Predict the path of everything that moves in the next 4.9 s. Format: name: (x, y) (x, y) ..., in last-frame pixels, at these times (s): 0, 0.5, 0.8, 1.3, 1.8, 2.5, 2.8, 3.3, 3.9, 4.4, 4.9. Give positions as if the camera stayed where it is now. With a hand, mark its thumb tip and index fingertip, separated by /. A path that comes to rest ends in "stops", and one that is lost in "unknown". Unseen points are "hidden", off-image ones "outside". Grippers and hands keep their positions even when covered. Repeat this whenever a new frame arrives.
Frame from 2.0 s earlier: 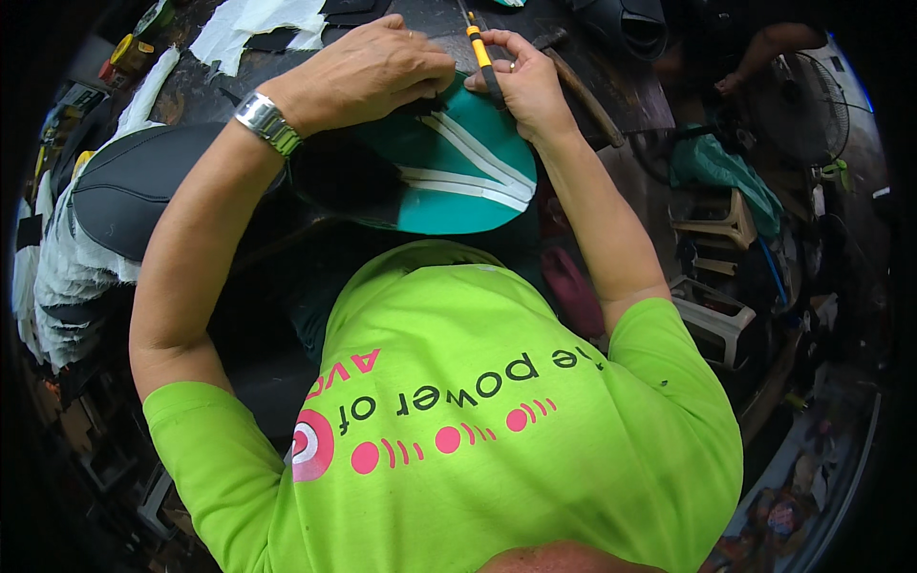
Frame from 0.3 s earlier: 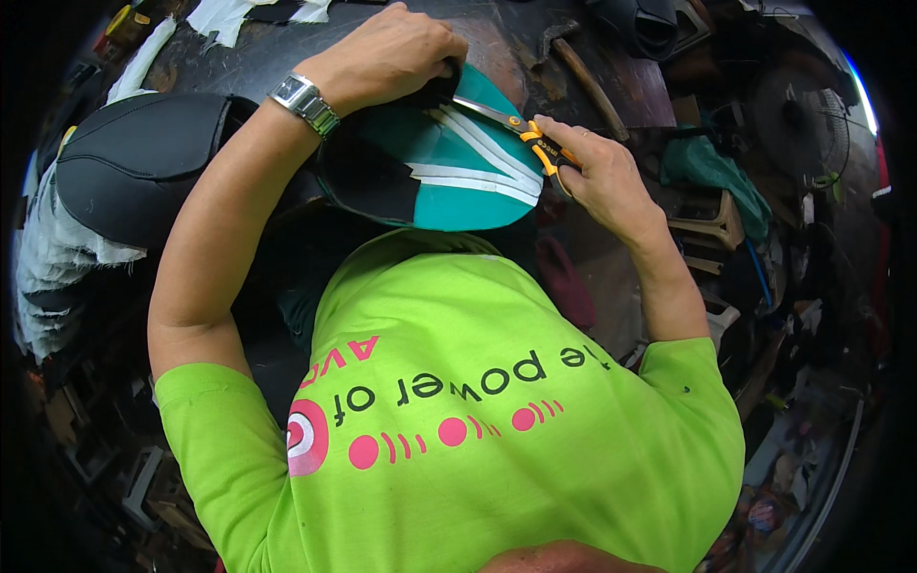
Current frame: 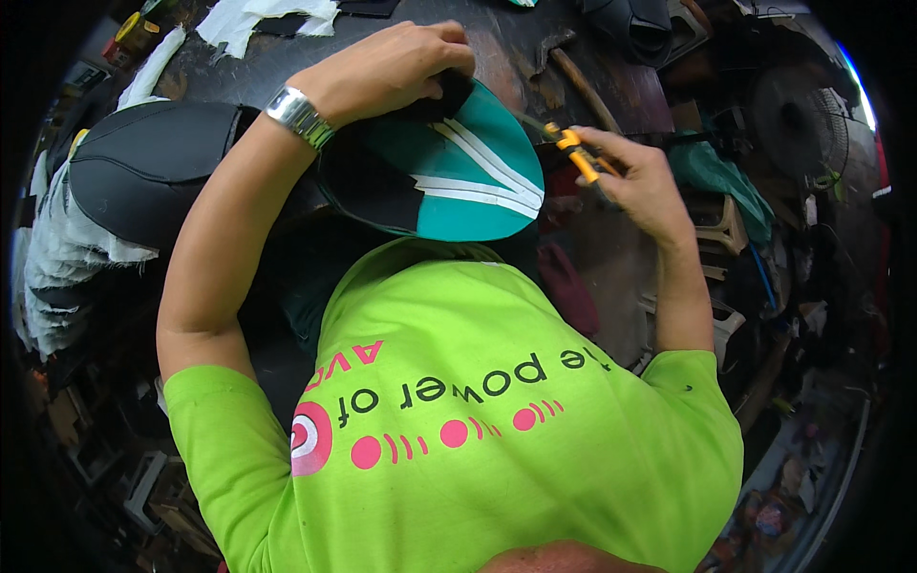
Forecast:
yellow and black scissors: (566, 140) (612, 85) (603, 73) (610, 77) stops
black shoe upper with teal interior: (430, 158) (420, 137) (416, 111) (403, 108) (403, 108) (403, 108) (403, 108) (403, 108) (403, 108) (394, 103) (394, 105)
white fabric lining with black tab: (287, 11) (287, 11) (287, 11) outside outside (421, 136) (410, 172) (424, 160) (402, 133) stops
left hand: (438, 85)/(467, 66) (346, 66)/(363, 36) (418, 48)/(418, 3) (332, 18)/(323, 24) (336, 26)/(360, 14) (399, 154)/(412, 125) (378, 172)/(377, 161) (355, 173)/(349, 155) (352, 157)/(364, 134) (349, 132)/(354, 116) (352, 130)/(354, 120)
right hand: (594, 174)/(579, 124) (624, 111)/(625, 88) (599, 73)/(597, 50) (375, 6)/outside outside (501, 109)/(492, 69) (479, 172)/(452, 88) (485, 157)/(470, 117) (461, 129)/(443, 111) (450, 108)/(434, 94) (453, 105)/(439, 94)

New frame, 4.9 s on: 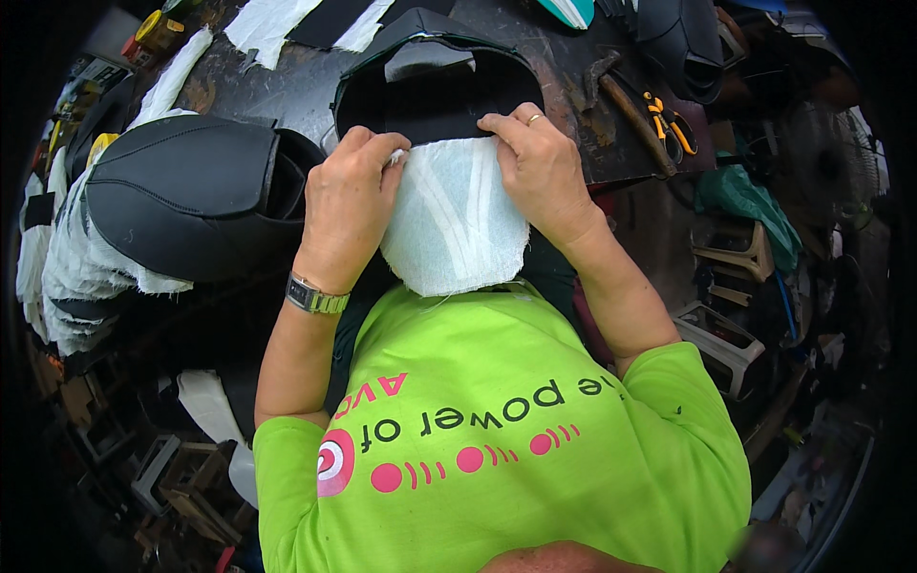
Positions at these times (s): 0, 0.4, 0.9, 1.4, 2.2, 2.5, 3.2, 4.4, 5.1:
black shoe upper with teal interior: (441, 133) (441, 136) (442, 131) (378, 84) (397, 129) (446, 137) (450, 128) (452, 127) (442, 125)
white fabric lining with black tab: (451, 176) (451, 177) (478, 185) (367, 214) (414, 269) (460, 191) (461, 173) (468, 172) (480, 179)
left hand: (396, 158)/(398, 147) (394, 163)/(399, 146) (442, 168)/(452, 134) (421, 148)/(429, 99) (436, 183)/(429, 125) (453, 128)/(441, 90) (446, 81)/(436, 67) (439, 81)/(431, 65) (474, 126)/(459, 84)
right hand: (502, 137)/(488, 123) (494, 141)/(486, 129) (522, 146)/(548, 100) (423, 239)/(434, 171) (439, 253)/(457, 125) (527, 130)/(538, 79) (503, 129)/(505, 98) (478, 104)/(490, 100) (480, 90)/(500, 79)

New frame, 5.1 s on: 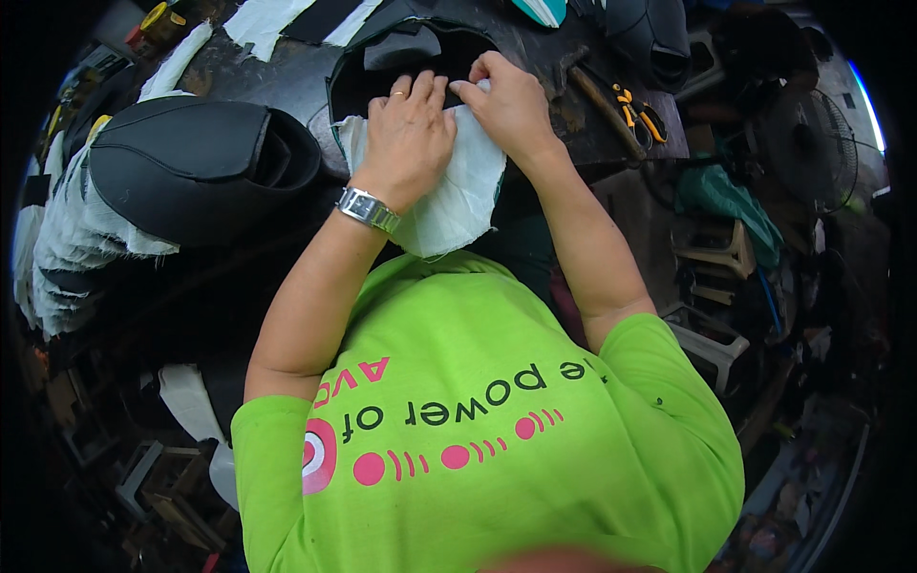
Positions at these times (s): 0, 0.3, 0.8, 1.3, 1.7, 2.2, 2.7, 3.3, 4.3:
black shoe upper with teal interior: (420, 115) (417, 105) (366, 88) (355, 108) (422, 121) (427, 123) (429, 118) (434, 118) (437, 119)
white fabric lining with black tab: (456, 165) (460, 156) (305, 239) (299, 270) (413, 172) (443, 174) (445, 173) (456, 185) (464, 187)
left hand: (449, 114)/(437, 77) (447, 104)/(435, 71) (341, 146)/(362, 96) (342, 139)/(367, 97) (463, 150)/(459, 96) (445, 146)/(456, 102) (441, 161)/(474, 133) (448, 170)/(485, 142) (449, 171)/(489, 122)
right hand: (456, 82)/(475, 72) (479, 95)/(494, 94) (359, 197)/(351, 127) (370, 178)/(369, 99) (518, 101)/(529, 67) (526, 134)/(506, 100) (527, 135)/(509, 119) (508, 91)/(502, 75) (503, 136)/(514, 135)

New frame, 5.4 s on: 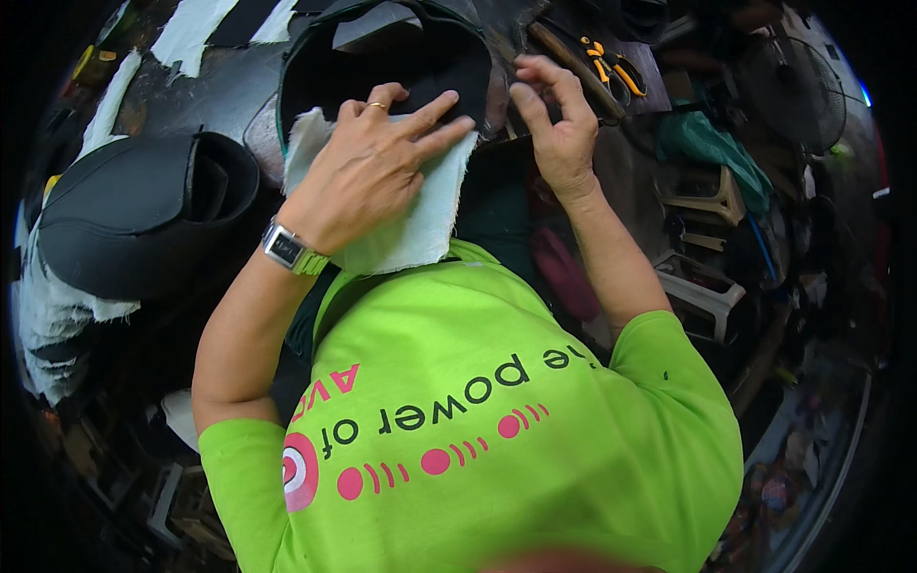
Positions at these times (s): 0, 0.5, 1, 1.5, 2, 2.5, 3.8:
black shoe upper with teal interior: (387, 97) (438, 78) (456, 74) (442, 80) (442, 81) (436, 84) (422, 92)
white fabric lining with black tab: (423, 179) (472, 143) (526, 97) (531, 90) (528, 89) (512, 103) (484, 140)
left hand: (408, 162)/(461, 120) (329, 141)/(357, 99) (400, 152)/(403, 126) (423, 156)/(419, 145) (409, 123)/(397, 105) (390, 109)/(375, 104) (375, 166)/(382, 139)
right hand: (497, 102)/(514, 67) (460, 64)/outside (447, 149)/(453, 103) (459, 132)/(463, 117) (459, 128)/(454, 114) (426, 184)/(413, 168) (432, 135)/(416, 127)

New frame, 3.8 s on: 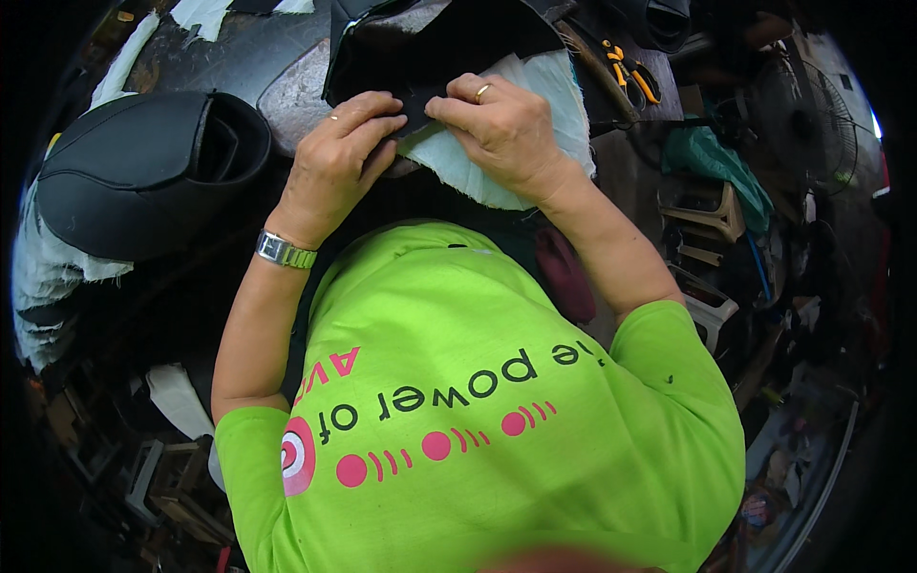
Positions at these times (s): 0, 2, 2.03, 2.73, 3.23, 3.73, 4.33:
black shoe upper with teal interior: (444, 74) (427, 84) (420, 85) (413, 96) (395, 109) (390, 109) (404, 108)
white fabric lining with black tab: (502, 129) (463, 151) (461, 155) (445, 148) (437, 160) (421, 169) (431, 173)
wooden-handled hammer: (595, 67) (485, 130) (506, 114) (422, 44) (431, 61) (433, 43) (509, 120)
left hand: (389, 145)/(399, 117) (349, 29)/outside (350, 29)/outside (368, 14)/outside (354, 11)/(356, 1) outside/(364, 2) (425, 8)/(382, 12)
right hand: (449, 119)/(434, 109) (489, 159)/(474, 118) (506, 147)/(494, 102) (431, 71)/(420, 31) (424, 97)/(408, 54) (440, 85)/(421, 37) (499, 135)/(499, 94)

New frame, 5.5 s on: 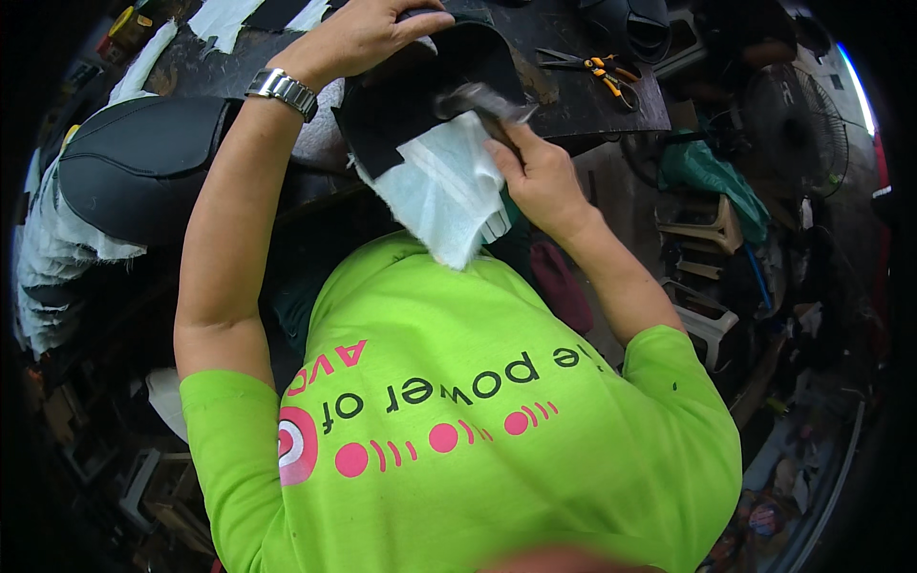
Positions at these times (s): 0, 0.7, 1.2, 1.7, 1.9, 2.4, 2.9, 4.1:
black shoe upper with teal interior: (427, 115) (434, 118) (439, 115) (419, 82) (406, 62) (427, 54) outside outside
white fabric lining with black tab: (441, 172) (444, 175) (461, 170) (379, 74) (327, 21) (346, 13) outside outside
wooden-handled hammer: (497, 129) (467, 73) (472, 71) (572, 60) (540, 74) (554, 89) stops
left hand: (442, 24)/(432, 17) (431, 24)/(425, 23) (417, 28)/(416, 16) outside (476, 144)/(504, 121) (355, 165)/(354, 144) (376, 178)/(383, 165) (376, 173)/(381, 158)
right hand: (496, 135)/(500, 92) (461, 101)/(462, 62) (465, 99)/(468, 60) (559, 75)/(573, 50) (537, 87)/(544, 61) (436, 150)/(444, 117) (658, 66)/(667, 50) (580, 15)/outside

